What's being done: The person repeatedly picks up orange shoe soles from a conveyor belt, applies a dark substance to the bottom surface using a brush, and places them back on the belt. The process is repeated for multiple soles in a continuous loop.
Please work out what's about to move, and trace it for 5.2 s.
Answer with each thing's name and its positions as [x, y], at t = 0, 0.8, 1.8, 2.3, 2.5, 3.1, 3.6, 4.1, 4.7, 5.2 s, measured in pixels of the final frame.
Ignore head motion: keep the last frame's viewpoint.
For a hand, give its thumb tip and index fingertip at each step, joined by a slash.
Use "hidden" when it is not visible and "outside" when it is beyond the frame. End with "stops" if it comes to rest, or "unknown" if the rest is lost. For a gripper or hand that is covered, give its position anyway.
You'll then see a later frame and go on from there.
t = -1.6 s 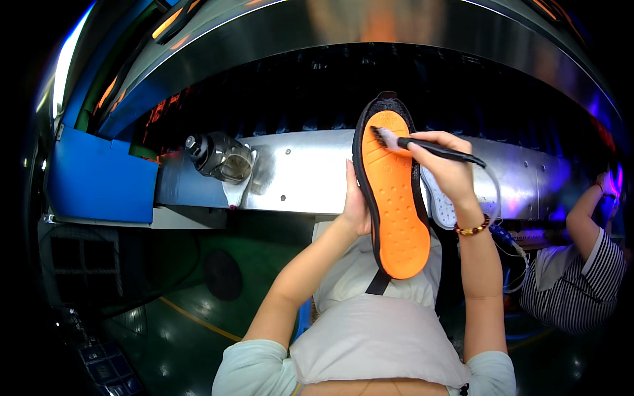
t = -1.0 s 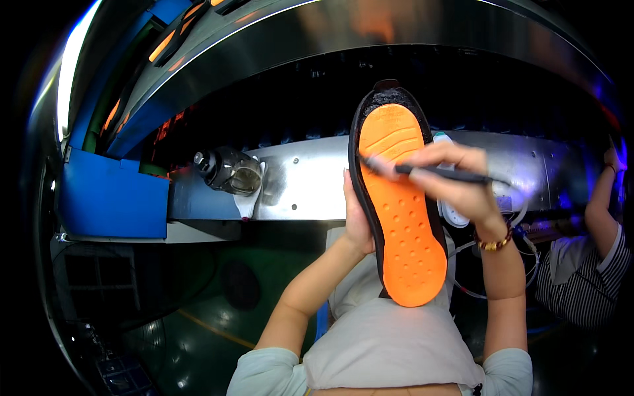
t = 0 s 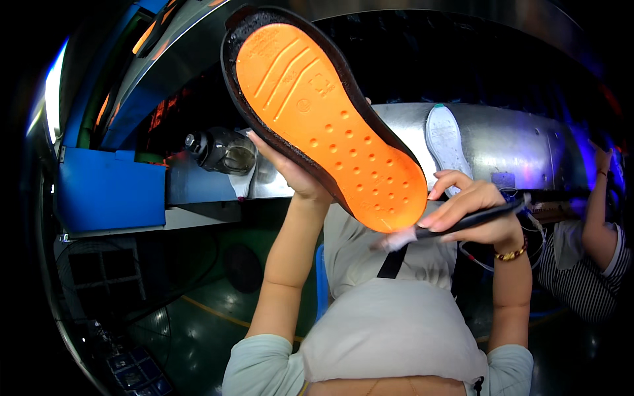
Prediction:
black-handled glue brush: [456, 224] [446, 244] [470, 223] [489, 214] [493, 210] [453, 179] [493, 158] [497, 168] [503, 179] [500, 177]
orange and black shoe sole: [325, 124] [411, 160] [386, 202] [373, 199] [369, 194] [379, 174] [310, 173] [124, 28] outside outside
left hand: [249, 136]/[303, 88] [361, 151]/[394, 158] [330, 181]/[352, 190] [301, 184]/[323, 190] [305, 181]/[329, 184] [343, 178]/[377, 176] [248, 228]/[282, 201] [104, 34]/[136, 20] outside outside
right hand: [442, 235]/[435, 220] [441, 252]/[430, 243] [468, 234]/[460, 225] [482, 226]/[474, 217] [483, 221]/[473, 206] [451, 179]/[444, 170] [503, 159]/[497, 149] [504, 170]/[499, 161] [512, 182]/[508, 172] [508, 179]/[504, 171]

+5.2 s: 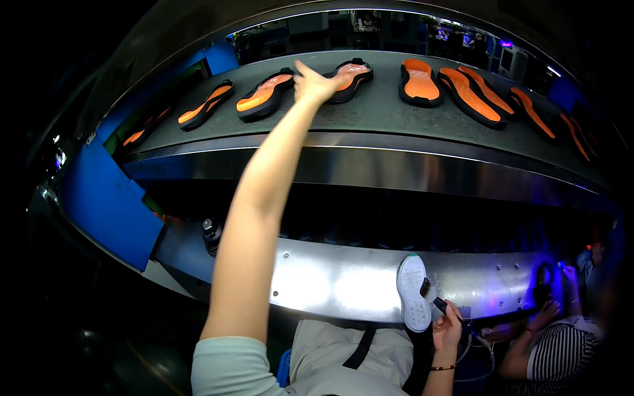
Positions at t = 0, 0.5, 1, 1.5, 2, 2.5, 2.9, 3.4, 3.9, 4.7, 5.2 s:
black-handled glue brush: [443, 306] [443, 314] [444, 309] [450, 301] [414, 256] [398, 327] [401, 318] [405, 319] [417, 319] [391, 336] [395, 338]
orange and black shoe sole: [419, 82] [419, 82] [409, 135] [354, 285] [376, 298] [348, 287] [362, 297] [341, 273] [330, 258] [365, 240] [377, 239]
orange and black shoe sole: [346, 80] [319, 87] [324, 94] stops
left hand: [341, 79]/[290, 61] [369, 96]/[344, 57] [381, 119]/[375, 103] [314, 269]/[368, 260] [342, 270]/[383, 267] [315, 264]/[356, 260] [325, 270]/[364, 262] [292, 261]/[331, 235] [273, 244]/[311, 215] [315, 274]/[348, 256] [323, 261]/[351, 251]
right hand: [450, 307]/[447, 301] [447, 314]/[446, 308] [446, 310]/[448, 305] [449, 300]/[450, 293] [404, 256]/[403, 250] [388, 328]/[387, 322] [393, 316]/[392, 307] [393, 326]/[391, 318] [408, 334]/[408, 325] [387, 344]/[389, 335] [387, 349]/[385, 341]

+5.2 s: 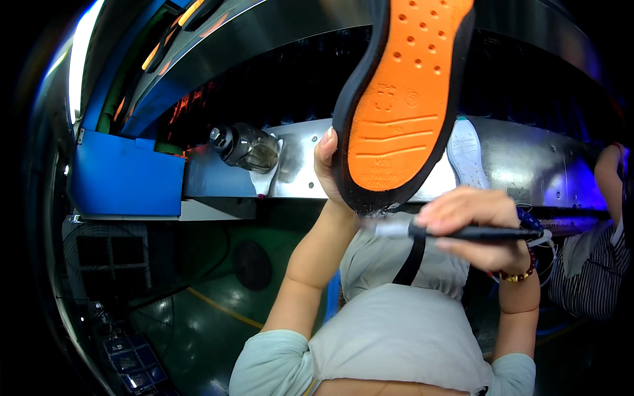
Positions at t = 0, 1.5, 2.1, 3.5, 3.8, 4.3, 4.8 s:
black-handled glue brush: [448, 232] [461, 163] [451, 241] [481, 205] [474, 206] [466, 215] [489, 251]
orange and black shoe sole: [406, 89] [405, 158] [390, 158] [366, 121] [362, 116] [439, 135] [426, 207]
left hand: [337, 128]/[373, 109] [360, 137]/[414, 132] [344, 147]/[399, 138] [283, 133]/[348, 84] [277, 129]/[350, 82] [375, 143]/[416, 145] [409, 176]/[419, 198]
right hand: [438, 248]/[435, 236] [455, 170]/[452, 157] [432, 233]/[428, 227] [465, 222]/[464, 206] [473, 229]/[472, 212] [454, 242]/[450, 231] [476, 258]/[466, 255]

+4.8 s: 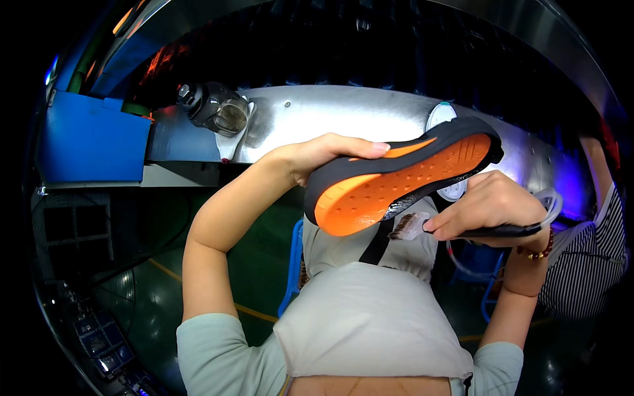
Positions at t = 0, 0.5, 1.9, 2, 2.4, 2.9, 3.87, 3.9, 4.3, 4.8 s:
black-handled glue brush: [466, 230] [467, 213] [434, 163] [446, 149] [426, 189] [481, 169] [478, 150] [488, 158] [499, 150] [505, 163]
orange and black shoe sole: [404, 176] [388, 172] [388, 139] [388, 144] [378, 132] hidden outside stops
orange and black shoe sole: hidden hidden hidden hidden hidden hidden hidden hidden outside [419, 160]
left hand: [387, 144]/[394, 169] [343, 143]/[355, 165] [333, 136]/[369, 132] [338, 139]/[372, 135] [344, 135]/[371, 128] outside [544, 2]/outside [550, 8]/outside outside [397, 123]/[426, 135]
right hand: [453, 236]/[442, 231] [462, 225]/[456, 216] [432, 165]/[430, 156] [441, 146]/[442, 136] [433, 184]/[422, 176] [514, 178]/[493, 166] [495, 162]/[483, 150] [493, 164]/[481, 152] [501, 171]/[495, 161] [507, 172]/[507, 158]

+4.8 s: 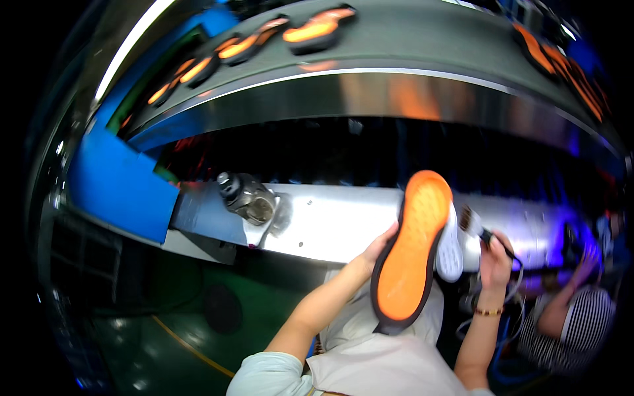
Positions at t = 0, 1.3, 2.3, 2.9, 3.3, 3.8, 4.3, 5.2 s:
black-handled glue brush: [488, 237] [446, 273] [467, 276] [441, 273] [438, 297] [446, 288] [443, 296] [464, 302]
orange and black shoe sole: [412, 249] [404, 246] [383, 205] [415, 186] [409, 186] [413, 186] [431, 200] [412, 268]
left hand: [393, 220]/[419, 227] [360, 215]/[406, 205] [318, 175]/[365, 155] [329, 234]/[389, 200] [338, 217]/[376, 194] [345, 202]/[378, 185] [365, 193]/[398, 185] [381, 236]/[399, 243]
right hand: [490, 244]/[489, 232] [432, 277]/[427, 266] [453, 288]/[452, 274] [444, 288]/[446, 274] [438, 303]/[442, 289] [442, 290]/[439, 278] [435, 311]/[431, 298] [455, 302]/[449, 296]

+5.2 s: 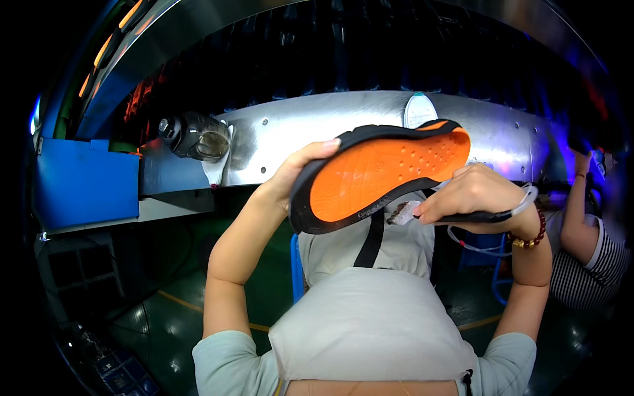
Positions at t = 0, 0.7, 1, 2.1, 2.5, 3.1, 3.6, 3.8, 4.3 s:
black-handled glue brush: [451, 216] [431, 127] [393, 145] [433, 156] [430, 203] [436, 187] [435, 192] [462, 216] [459, 206]
orange and black shoe sole: [379, 175] [366, 152] [367, 145] [334, 121] [303, 112] [319, 98] [405, 103] [404, 148] [399, 185]
left hand: [331, 139]/[360, 146] [313, 119]/[381, 112] [309, 116]/[367, 102] [254, 111]/[328, 59] [221, 113]/[298, 45] [221, 99]/[295, 46] [319, 122]/[366, 121] [344, 130]/[376, 141] [359, 161]/[374, 182]
right hand: [439, 216]/[430, 209] [421, 131]/[417, 117] [386, 141]/[385, 129] [418, 182]/[412, 166] [417, 214]/[412, 201] [444, 195]/[439, 179] [429, 217]/[423, 202] [451, 230]/[442, 219] [450, 218]/[438, 214]

